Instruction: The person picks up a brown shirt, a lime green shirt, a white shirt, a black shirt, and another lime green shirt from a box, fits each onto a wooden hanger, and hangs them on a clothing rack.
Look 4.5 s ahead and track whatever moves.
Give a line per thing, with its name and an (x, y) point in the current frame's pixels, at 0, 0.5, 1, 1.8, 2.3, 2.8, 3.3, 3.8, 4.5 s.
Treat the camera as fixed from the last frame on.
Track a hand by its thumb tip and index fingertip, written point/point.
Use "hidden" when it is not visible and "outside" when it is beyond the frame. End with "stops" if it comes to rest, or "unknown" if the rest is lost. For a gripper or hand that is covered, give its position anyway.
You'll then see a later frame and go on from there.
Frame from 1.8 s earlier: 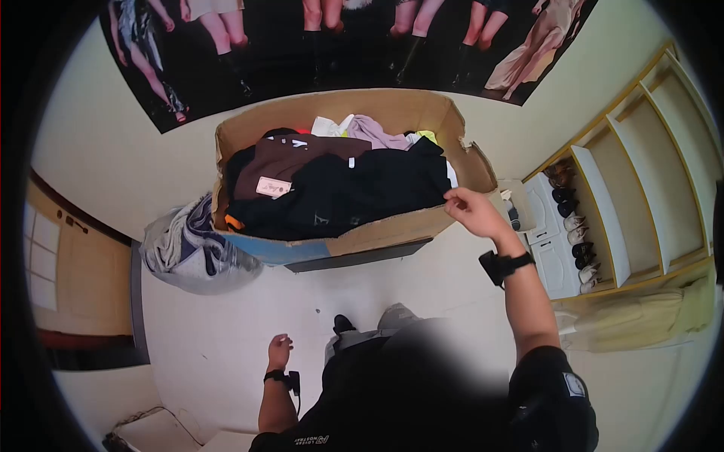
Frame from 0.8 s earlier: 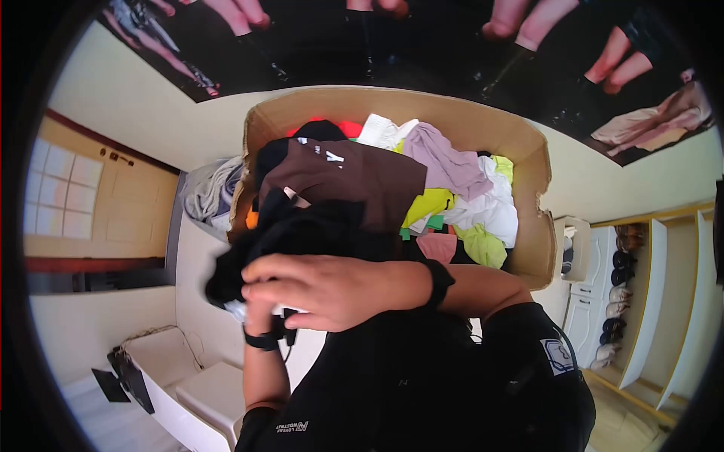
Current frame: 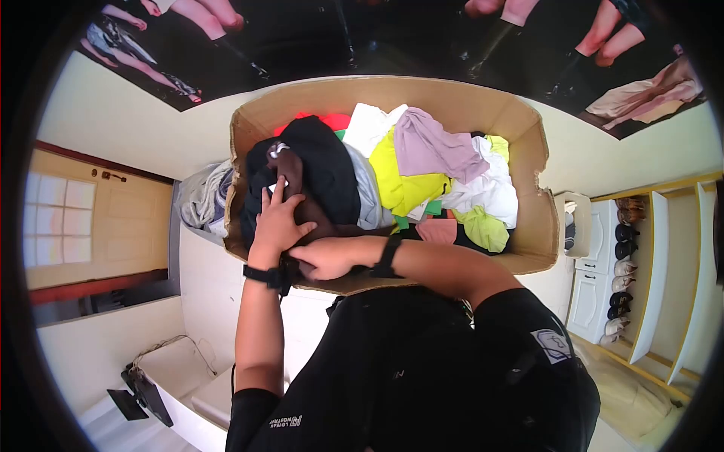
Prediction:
brown printed T-shirt: (308, 209) (309, 226) (382, 189) (441, 151) (390, 139) (379, 88) (355, 57) (256, 44) (278, 303)
black shirt: (277, 198) (252, 205) (264, 223) (267, 249) stops
left hand: (308, 225)/(304, 191) (281, 231)/(277, 227) (333, 250)/(324, 212) (342, 171)/(337, 142) outside (316, 72)/(305, 2) unknown
right hand: (309, 273)/(299, 265) (326, 229)/(321, 207) (447, 154)/(456, 139) (513, 125)/(513, 114) (429, 83)/(424, 15) outside unknown

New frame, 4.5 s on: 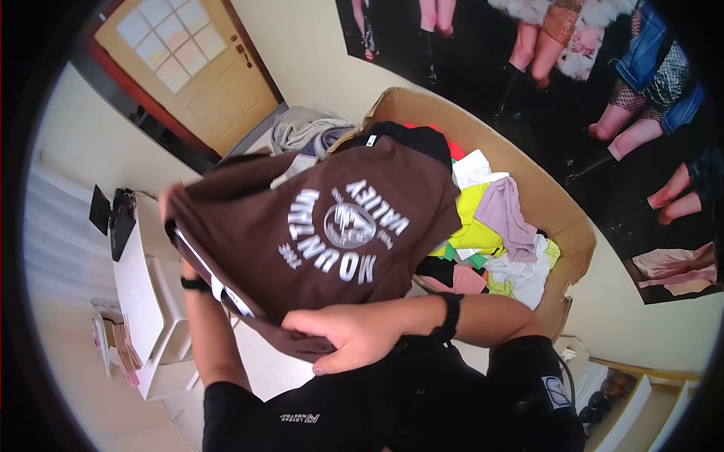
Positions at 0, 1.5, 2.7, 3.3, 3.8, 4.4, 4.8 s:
brown printed T-shirt: (328, 226) (159, 376) (147, 406) (139, 407) stops
left hand: (177, 200)/(180, 190) (161, 379)/(151, 370) (140, 423)/(140, 421) stops
right hand: (321, 371)/(288, 341) (139, 346)/(136, 344) (129, 371)/(130, 370) (147, 378)/(149, 377) (132, 349)/(129, 338) stops

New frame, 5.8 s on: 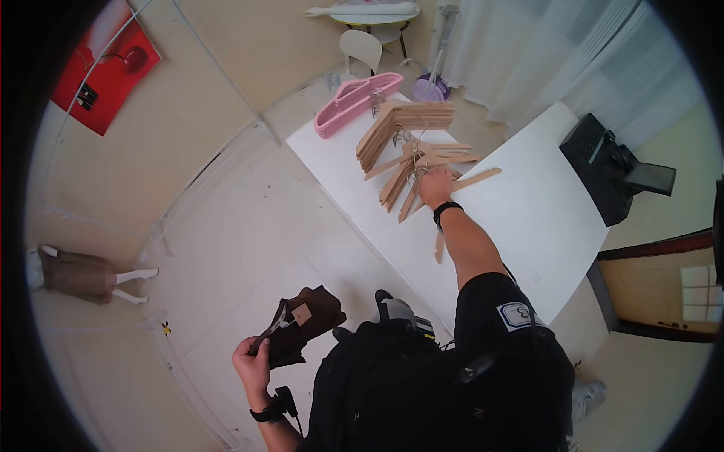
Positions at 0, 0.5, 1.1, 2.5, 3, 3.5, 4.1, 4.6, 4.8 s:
brown printed T-shirt: (300, 324) (303, 330) (304, 320) (282, 368) (297, 376) (303, 365) (290, 396) (285, 403) (285, 400)
wooden hanger: (409, 158) (409, 158) (382, 171) (330, 238) (295, 228) (276, 299) (269, 302) (277, 324) (277, 320)
left hand: (265, 340)/(264, 342) (267, 337)/(265, 340) (268, 337)/(267, 340) (247, 364)/(246, 355) (256, 365)/(254, 355) (257, 374)/(250, 381) (245, 387)/(238, 379) (217, 422)/(216, 413) (220, 414)/(218, 408)
right hand: (423, 183)/(427, 179) (411, 183)/(414, 181) (371, 160)/(377, 163) (322, 224)/(312, 249) (310, 227)/(290, 267) (272, 315)/(279, 314) (282, 319)/(267, 331) (279, 333)/(273, 334) (277, 330)/(276, 331)

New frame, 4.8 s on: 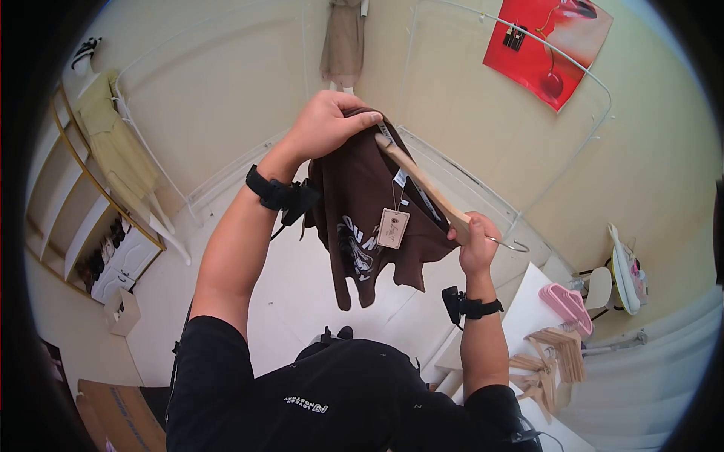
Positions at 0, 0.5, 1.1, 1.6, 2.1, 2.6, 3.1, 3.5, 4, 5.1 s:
brown printed T-shirt: (373, 220) (395, 250) (404, 257) (417, 258) (431, 250) (439, 260) (429, 268) (404, 259) (388, 251) (430, 241)
wooden hanger: (462, 224) (467, 215) (486, 221) (492, 221) (497, 207) (487, 218) (484, 220) (488, 222) (472, 225) (428, 144)
left hand: (376, 116)/(374, 120) (391, 167)/(367, 163) (358, 190)/(360, 190) (360, 224)/(364, 219) (425, 267)/(429, 248) (454, 251)/(455, 251) (408, 253)/(413, 243) (366, 215)/(371, 207) (347, 197)/(344, 191) (384, 163)/(376, 157)
right hand: (476, 219)/(459, 220) (461, 201)/(456, 216) (480, 211)/(479, 220) (492, 207)/(485, 217) (501, 188)/(491, 205) (488, 198)/(482, 216) (482, 203)/(478, 217) (486, 218)/(484, 220) (462, 224)/(461, 223) (529, 217)/(529, 218)

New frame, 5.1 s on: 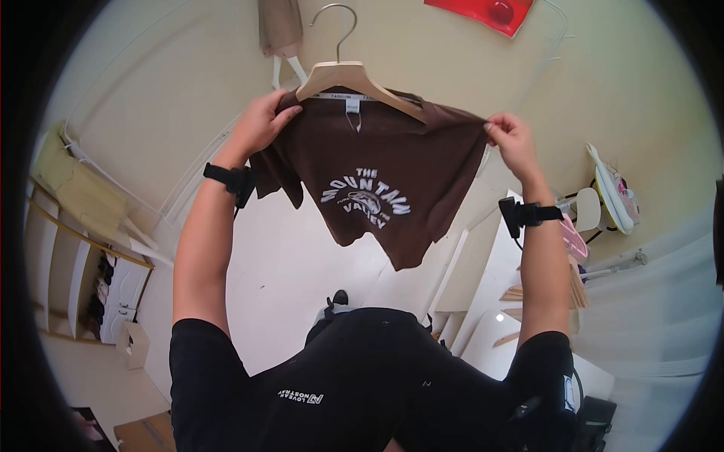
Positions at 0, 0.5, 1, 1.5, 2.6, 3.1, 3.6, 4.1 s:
brown printed T-shirt: (368, 175) (354, 151) (337, 130) (289, 100) (272, 91) (257, 103) (199, 109) (183, 105)
wooden hanger: (339, 75) (336, 25) (297, 12) outside outside (238, 16) (189, 34) (162, 38)
left hand: (298, 107)/(291, 104) (297, 71)/(292, 66) (227, 104)/(227, 99) (162, 79)/(165, 75) (201, 31)/(193, 33) (226, 48)/(215, 52) (193, 58)/(187, 63) (172, 57)/(165, 65)
right hand: (481, 129)/(481, 130) (456, 58)/(462, 38) (363, 31)/(373, 29) outside outside (306, 11)/outside (186, 57)/(185, 63) (191, 29)/(188, 20)

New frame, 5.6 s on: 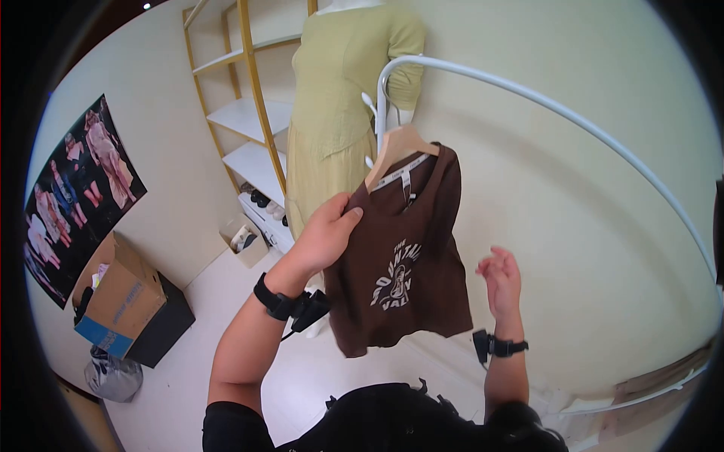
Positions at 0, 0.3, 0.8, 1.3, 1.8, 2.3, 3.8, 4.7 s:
brown printed T-shirt: (398, 260) (407, 216) (386, 212) (400, 212) (400, 212) (400, 212) (400, 212) hidden
wooden hanger: (399, 141) (418, 93) (415, 111) (415, 111) hidden hidden hidden hidden
left hand: (359, 209)/(361, 213) (389, 152)/(394, 157) (349, 204)/(343, 187) (291, 420)/(291, 419) outside outside (138, 403)/(139, 406) (109, 359)/(111, 362)
right hand: (490, 266)/(492, 249) (494, 307)/(495, 300) (484, 312)/(483, 308) (430, 338)/(429, 339) (348, 382)/(352, 377) (228, 345)/(226, 344) (106, 262)/(107, 259) (107, 278)/(107, 276)

